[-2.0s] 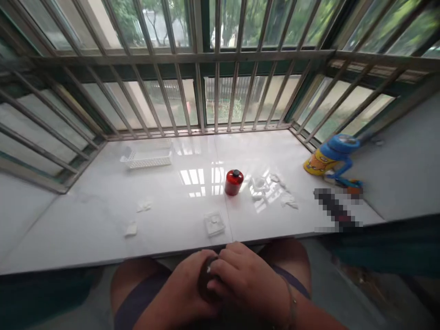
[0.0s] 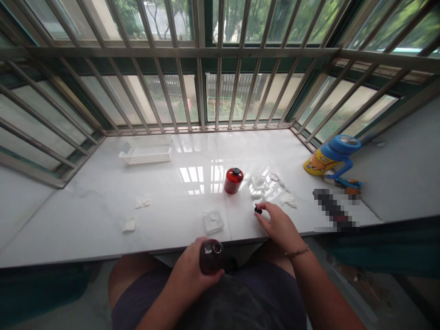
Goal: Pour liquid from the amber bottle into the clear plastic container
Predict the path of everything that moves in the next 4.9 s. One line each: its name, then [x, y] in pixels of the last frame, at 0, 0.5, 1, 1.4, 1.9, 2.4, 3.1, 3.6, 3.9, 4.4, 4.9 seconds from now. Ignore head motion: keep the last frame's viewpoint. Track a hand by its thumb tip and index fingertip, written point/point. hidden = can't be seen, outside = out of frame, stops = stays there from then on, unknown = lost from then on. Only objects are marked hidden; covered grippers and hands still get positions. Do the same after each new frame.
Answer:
amber bottle: [211, 257] [211, 257] [222, 268] [218, 253] [225, 285] [223, 277] [223, 262] [247, 228] [244, 228] [237, 230] [235, 231]
clear square container: [213, 222] [213, 222] [213, 222] [213, 222] [213, 222] [213, 222] [213, 222] [212, 222] [210, 227] [201, 233] [203, 237]
left hand: [218, 272]/[215, 245] [221, 273]/[215, 243] [240, 299]/[225, 237] [240, 291]/[217, 226] outside/[238, 255] [243, 323]/[240, 257] [230, 299]/[227, 231] [217, 233]/[208, 211] [214, 240]/[209, 212] [206, 246]/[203, 215] [211, 252]/[203, 221]
right hand: [257, 215]/[256, 211] [255, 217]/[254, 216] [235, 237]/[213, 244] [243, 244]/[219, 236] [237, 263]/[209, 274] unknown

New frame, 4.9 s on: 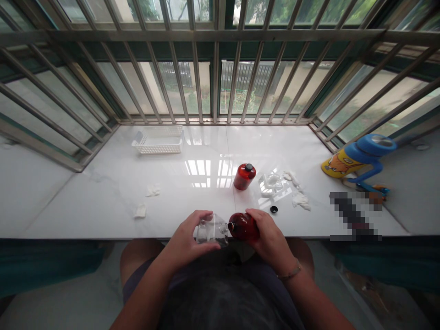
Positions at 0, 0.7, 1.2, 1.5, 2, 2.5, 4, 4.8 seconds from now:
right hand: [248, 230]/[245, 212] [255, 225]/[244, 205] [255, 222]/[243, 204] [255, 220]/[243, 203] [256, 219]/[242, 203] stops

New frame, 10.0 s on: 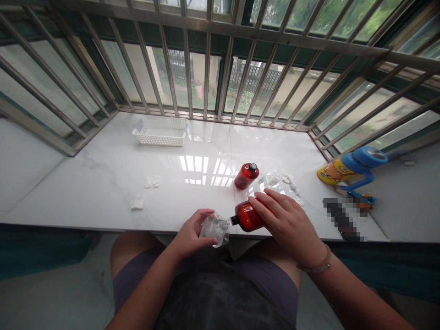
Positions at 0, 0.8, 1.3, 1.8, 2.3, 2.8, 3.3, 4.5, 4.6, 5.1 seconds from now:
amber bottle: [250, 215] [251, 216] [250, 215] [251, 215] [252, 214] [252, 213] [252, 211] [252, 207] stops
right hand: [266, 212]/[249, 200] [266, 212]/[249, 200] [266, 212]/[249, 200] [265, 211]/[249, 200] [267, 210]/[250, 199] [267, 209]/[250, 198] [268, 206]/[249, 197] [268, 203]/[249, 194] stops

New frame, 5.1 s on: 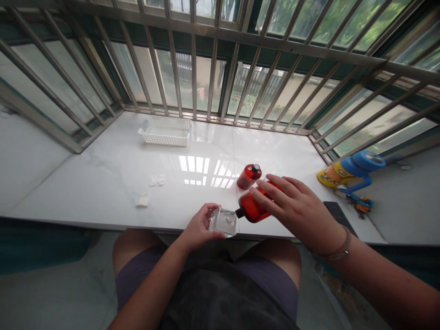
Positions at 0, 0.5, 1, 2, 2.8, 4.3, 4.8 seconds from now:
amber bottle: [256, 204] [253, 205] [252, 205] [249, 207] [246, 209] [256, 212] [259, 208]
clear square container: [223, 222] [223, 222] [224, 222] [226, 224] [225, 223] [205, 202] [201, 203]
left hand: [225, 239]/[219, 209] [226, 240]/[219, 209] [228, 240]/[220, 209] [229, 242]/[222, 209] [229, 242]/[222, 210] [204, 211]/[196, 193] [200, 212]/[193, 194]
right hand: [269, 200]/[252, 192] [269, 201]/[250, 193] [266, 201]/[248, 194] [262, 203]/[244, 198] [263, 200]/[242, 200] [239, 221]/[252, 202] [265, 219]/[274, 206]

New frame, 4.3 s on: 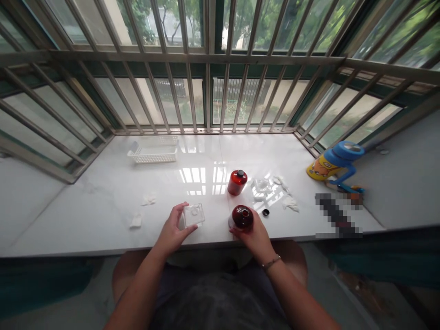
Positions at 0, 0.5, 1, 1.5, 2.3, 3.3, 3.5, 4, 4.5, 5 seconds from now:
black bottle cap: [265, 213] [265, 213] [266, 212] [255, 212] [246, 210] stops
small white spray pump: [278, 181] [278, 181] [278, 181] [278, 181] [278, 181] [278, 181] [278, 181] [278, 181] [278, 181] [300, 174]
left hand: [195, 224]/[187, 207] [192, 225]/[185, 208] [189, 226]/[180, 206] [239, 247]/[243, 221] [234, 241]/[247, 218] [233, 240]/[248, 218] [233, 241]/[249, 218] [235, 246]/[248, 220] [203, 244]/[207, 225] [193, 240]/[195, 219]
right hand: [231, 229]/[242, 208] [257, 224]/[264, 209] [264, 214]/[268, 207] [257, 217]/[257, 202] [248, 217]/[253, 202] [249, 215]/[250, 203] [250, 213]/[248, 206] [262, 206]/[263, 196] [282, 186]/[287, 182] [294, 179]/[305, 174]

